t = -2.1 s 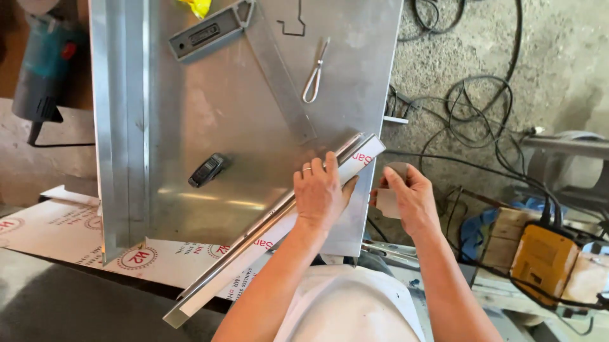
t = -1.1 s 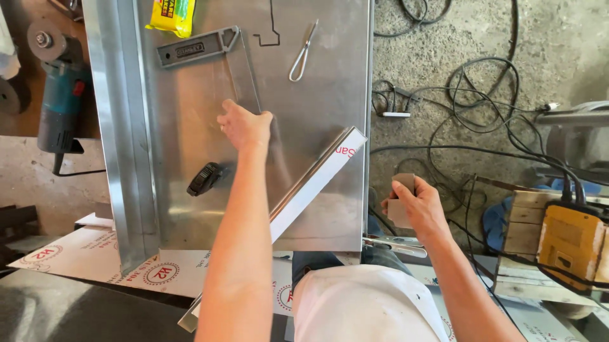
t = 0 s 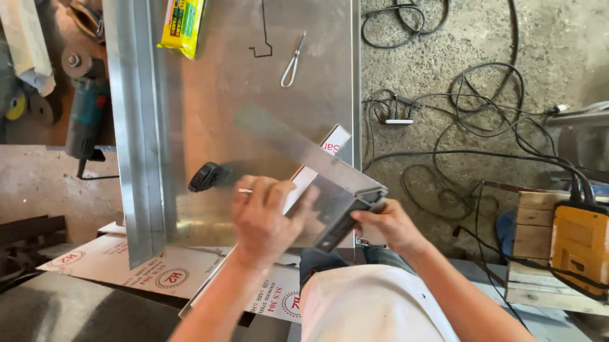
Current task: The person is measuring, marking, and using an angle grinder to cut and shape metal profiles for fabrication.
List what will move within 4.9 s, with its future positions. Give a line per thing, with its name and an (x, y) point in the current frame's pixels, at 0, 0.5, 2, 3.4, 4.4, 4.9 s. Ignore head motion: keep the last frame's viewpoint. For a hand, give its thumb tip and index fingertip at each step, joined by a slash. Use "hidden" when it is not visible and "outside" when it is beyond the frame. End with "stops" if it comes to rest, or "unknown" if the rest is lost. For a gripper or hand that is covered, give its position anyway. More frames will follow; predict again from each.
steel try square with black handle: (335, 173) (300, 141) (292, 143) (295, 136) (293, 155) (300, 162)
long steel channel with printed white film: (266, 219) (260, 229) (253, 231) (248, 217) (319, 150) (273, 216)
small notched sheet metal piece: (371, 220) (338, 209) (346, 145) (335, 166) (335, 182) (336, 194)
left hand: (313, 199)/(296, 181) (326, 207)/(311, 156) (325, 199)/(317, 154) (326, 188)/(296, 152) (309, 177)/(303, 156) (310, 176)/(299, 156)
right hand: (354, 215)/(352, 215) (319, 191)/(316, 187) (347, 154)/(352, 154) (332, 173)/(329, 179) (332, 181)/(329, 183) (333, 188)/(332, 195)

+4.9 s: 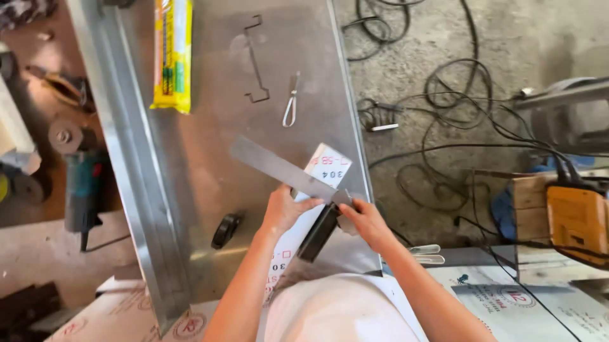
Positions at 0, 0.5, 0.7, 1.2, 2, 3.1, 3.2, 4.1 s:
steel try square with black handle: (306, 184) (304, 183) (305, 182) (311, 182) (315, 182) (314, 184) (314, 174) (332, 186)
long steel channel with printed white film: (290, 242) (287, 246) (292, 243) (296, 243) (295, 241) (288, 243) (289, 230) (269, 238)
small notched sheet metal piece: (344, 207) (346, 209) (350, 206) (357, 207) (367, 198) (380, 207) (355, 203) (371, 221)
left hand: (318, 196)/(303, 177) (321, 201)/(313, 184) (324, 195)/(320, 183) (330, 192)/(323, 181) (327, 191)/(323, 183) (322, 189)/(322, 180) (319, 187)/(320, 177) (293, 201)/(291, 183)
right hand: (340, 202)/(339, 208) (346, 206)/(341, 210) (349, 203)/(343, 207) (355, 204)/(351, 207) (362, 202)/(366, 201) (374, 211)/(381, 214) (362, 215)/(368, 220) (370, 220)/(364, 214)

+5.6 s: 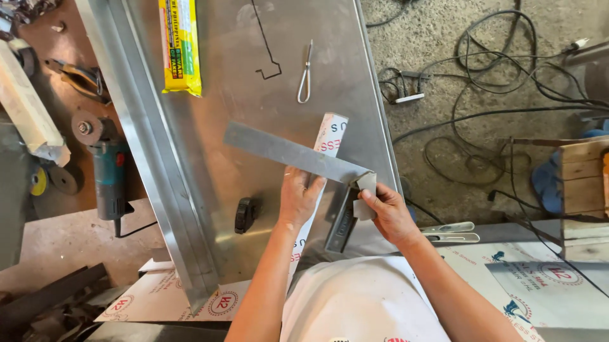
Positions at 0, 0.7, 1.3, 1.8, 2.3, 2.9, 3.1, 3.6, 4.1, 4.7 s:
steel try square with black handle: (325, 166) (305, 148) (304, 146) (297, 141) (299, 146) (401, 114) (405, 112) (308, 125) (288, 139) (288, 139)
long steel channel with printed white film: (303, 233) (276, 227) (273, 213) (274, 211) (274, 216) (289, 227) (289, 226) (300, 246) (316, 255) (335, 255)
small notched sheet metal piece: (364, 196) (355, 187) (358, 190) (350, 149) (370, 160) (438, 148) (437, 144) hidden hidden hidden
left hand: (326, 178)/(320, 165) (324, 157)/(324, 162) (319, 154)/(317, 153) (318, 153)/(317, 154) (319, 154)/(316, 156) (334, 204)/(308, 179) (317, 206)/(298, 182) (277, 220)/(288, 216) (296, 220)/(316, 226) (322, 224)/(335, 232)
right hand: (367, 194)/(360, 188) (354, 184)/(349, 182) (360, 185)/(355, 182) (352, 151)/(359, 150) (378, 168)/(381, 166) (435, 146)/(431, 148) (433, 136)/(430, 135) (313, 149)/(317, 132) (317, 164)/(320, 161) (346, 150)/(350, 157)

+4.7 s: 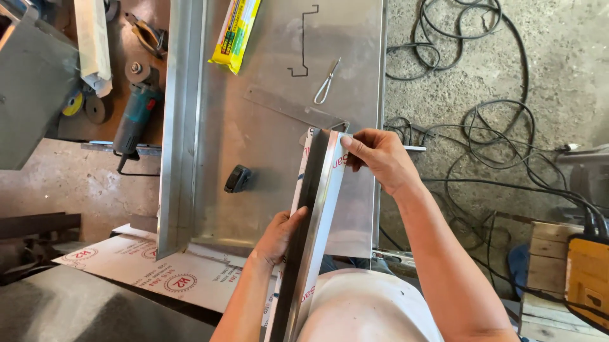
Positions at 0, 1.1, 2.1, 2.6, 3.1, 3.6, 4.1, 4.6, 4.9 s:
long steel channel with printed white film: (307, 236) (315, 228) (316, 224) (334, 227) (306, 232) (280, 233) (283, 233) (280, 237) (299, 220)
left hand: (304, 208)/(313, 223) (310, 206)/(317, 218) (314, 208)/(320, 215) (330, 203)/(334, 220) (340, 212)/(323, 202) (342, 205)/(328, 195) stops
right hand: (345, 138)/(346, 149) (369, 146)/(362, 146) (372, 154)/(367, 157) (367, 174)/(377, 138) (373, 178)/(380, 172) (387, 182)/(397, 166) (379, 170)/(384, 166) (382, 152)/(387, 152) (386, 149)/(387, 150)

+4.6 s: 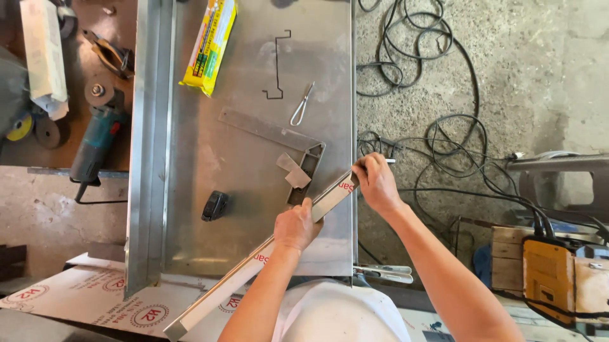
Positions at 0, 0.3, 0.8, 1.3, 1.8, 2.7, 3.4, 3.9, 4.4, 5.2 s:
long steel channel with printed white film: (262, 258) (280, 239) (270, 248) (263, 253) (263, 255) (265, 252) (263, 255) (263, 255) (264, 254) (259, 249)
black-backed protective film strip: hidden hidden hidden (355, 174) (360, 175) (367, 176) (352, 183) (348, 182) (369, 177) (352, 183)
left hand: (321, 215)/(308, 208) (321, 217)/(307, 207) (324, 215)/(309, 205) (323, 212)/(309, 204) (323, 213)/(309, 205) (323, 214)/(310, 206) (322, 218)/(316, 197) (319, 216)/(337, 187) (326, 210)/(339, 186) (327, 207)/(330, 177)
right hand: (358, 165)/(362, 165) (360, 162)/(362, 162) (343, 178)/(355, 180) (361, 173)/(368, 185) (365, 169)/(368, 175) (362, 180)/(368, 174) (351, 189)/(355, 184) (345, 186)/(348, 183) (365, 181)/(367, 176) (348, 180)/(348, 185)

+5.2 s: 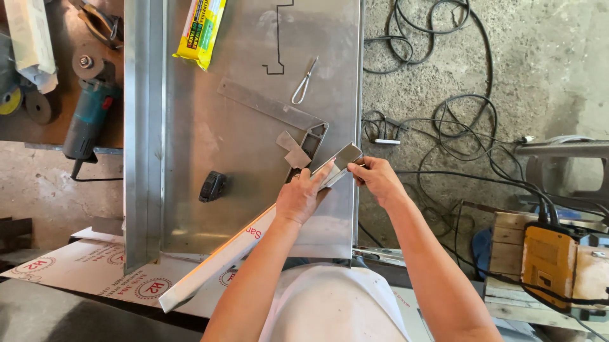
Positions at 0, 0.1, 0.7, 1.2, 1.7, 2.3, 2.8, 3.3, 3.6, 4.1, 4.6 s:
long steel channel with printed white film: (255, 233) (255, 232) (254, 230) (252, 227) (254, 230) (248, 221) (250, 220) (257, 209) (258, 211) (252, 209) (252, 208)
black-backed protective film strip: (354, 168) (355, 168) (356, 164) (350, 169) (349, 170) (364, 179) (368, 178) (369, 182) (368, 185) (364, 188) (360, 188)
left hand: (326, 192)/(331, 162) (326, 192)/(330, 161) (326, 191)/(330, 160) (328, 190)/(329, 160) (339, 177)/(317, 165) (338, 173)/(315, 164) (341, 181)/(324, 168) (336, 205)/(327, 149) (330, 197)/(328, 152) stops
right hand: (350, 165)/(350, 170) (351, 166)/(350, 170) (350, 163)/(350, 166) (358, 175)/(358, 178) (352, 166)/(351, 172) (377, 182)/(380, 190) (362, 182)/(359, 181) (354, 183)/(360, 192) (355, 183)/(357, 189) (358, 195)/(354, 193) (356, 190)/(355, 196)

